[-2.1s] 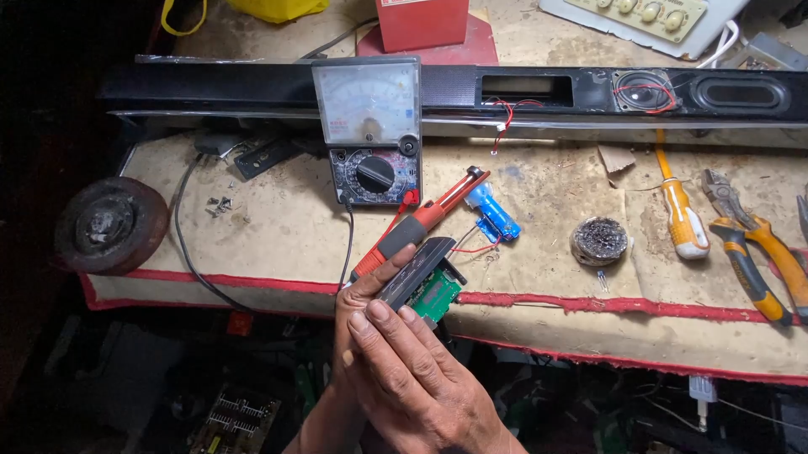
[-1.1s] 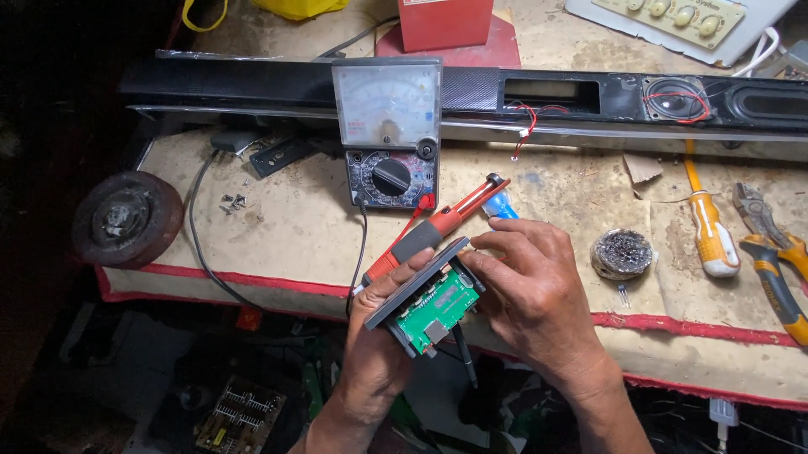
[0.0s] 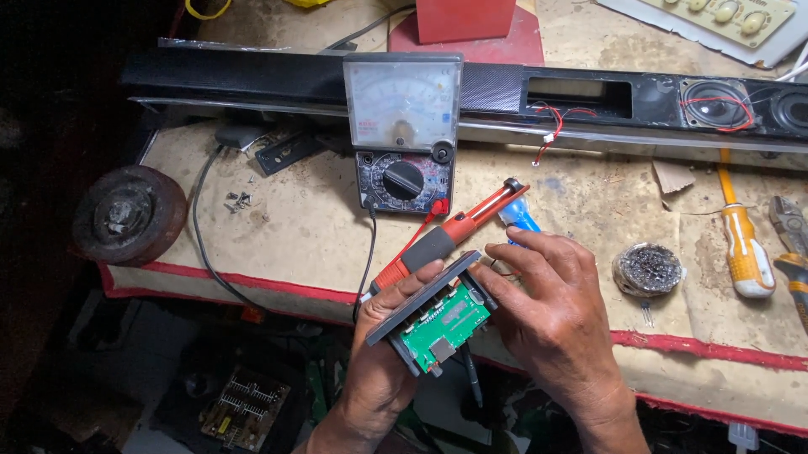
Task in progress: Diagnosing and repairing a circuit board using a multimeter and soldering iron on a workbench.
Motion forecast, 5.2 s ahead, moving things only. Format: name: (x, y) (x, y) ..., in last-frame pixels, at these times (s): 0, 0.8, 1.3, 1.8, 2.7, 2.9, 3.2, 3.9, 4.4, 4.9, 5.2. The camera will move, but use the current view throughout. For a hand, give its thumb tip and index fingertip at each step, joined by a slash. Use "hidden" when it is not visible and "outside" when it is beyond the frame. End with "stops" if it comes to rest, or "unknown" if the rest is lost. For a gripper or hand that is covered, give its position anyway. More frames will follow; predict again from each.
green circuit board in black panel housing: (436, 313) (436, 313) (436, 315) (437, 315) (448, 316) (453, 327) (467, 326) (465, 259) (460, 273) (460, 276) (459, 280)
black multimeter probe: (472, 376) (472, 376) (472, 376) (472, 376) (472, 376) (472, 376) (472, 376) (474, 347) (468, 353) (486, 349) (483, 355)
left hand: (428, 300)/(440, 265) (430, 301)/(441, 265) (431, 300)/(443, 267) (430, 306)/(442, 268) (446, 306)/(453, 267) (455, 306)/(466, 270) (439, 330)/(442, 254) (471, 374)/(453, 314) (449, 326)/(445, 321) (481, 338)/(474, 320) (472, 333)/(477, 315)
right hand: (491, 281)/(477, 270) (500, 280)/(474, 270) (488, 279)/(476, 270) (486, 280)/(479, 266) (523, 290)/(515, 259) (509, 302)/(503, 289) (524, 290)/(515, 280) (516, 246)/(516, 232) (508, 253)/(503, 240) (505, 255)/(500, 242) (505, 267)/(497, 243)

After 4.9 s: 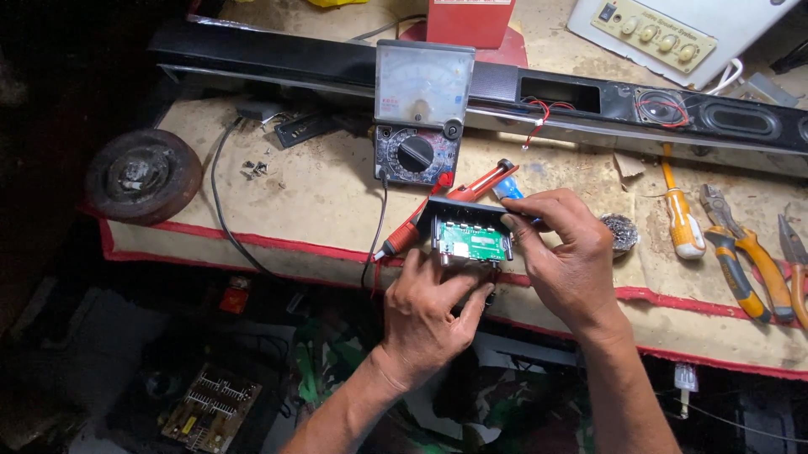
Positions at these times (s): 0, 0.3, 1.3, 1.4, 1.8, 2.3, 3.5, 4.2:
green circuit board in black panel housing: (471, 233) (470, 236) (473, 232) (472, 232) (468, 223) (468, 244) (468, 252) (471, 251)
black multimeter probe: (489, 300) (486, 305) (494, 299) (492, 297) (512, 306) (525, 275) (543, 278) (543, 280)
left hand: (487, 287)/(482, 271) (480, 283)/(485, 265) (483, 288)/(482, 262) (485, 284)/(484, 258) (452, 264)/(457, 261) (437, 267)/(438, 268) (423, 271)/(431, 274) (430, 264)/(442, 261)
right hand: (509, 216)/(506, 204) (509, 225)/(505, 203) (496, 303)/(506, 290) (495, 300)/(503, 290) (519, 295)/(514, 284) (549, 290)/(529, 273) (560, 284)/(555, 269) (535, 302)/(556, 285)

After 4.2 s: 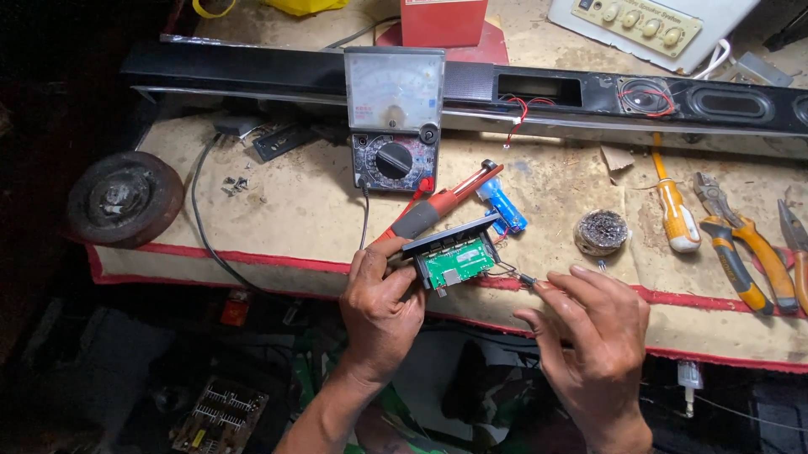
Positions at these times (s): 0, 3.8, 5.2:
black multimeter probe: (530, 282) (555, 308) (555, 308)
left hand: (412, 273)/(424, 269) (356, 370)/(348, 379) (440, 293)/(419, 250)

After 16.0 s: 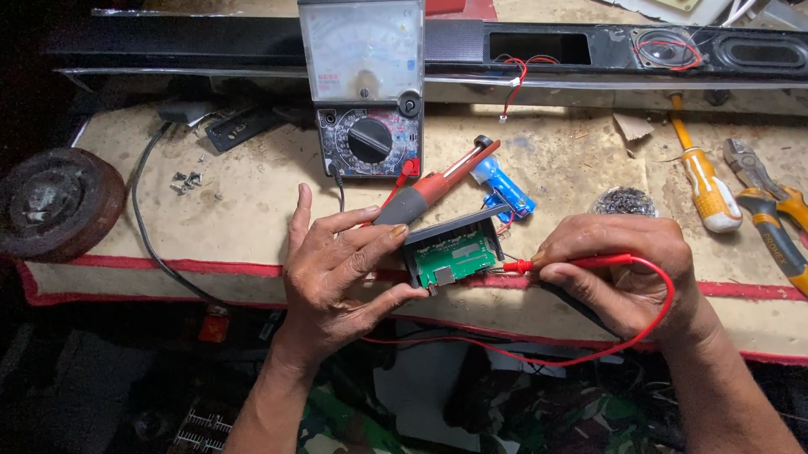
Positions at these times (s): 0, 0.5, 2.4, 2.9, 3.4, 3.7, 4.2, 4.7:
soldering iron with wooden handle: hidden hidden hidden hidden (590, 373) (567, 357) (558, 352) (553, 351)

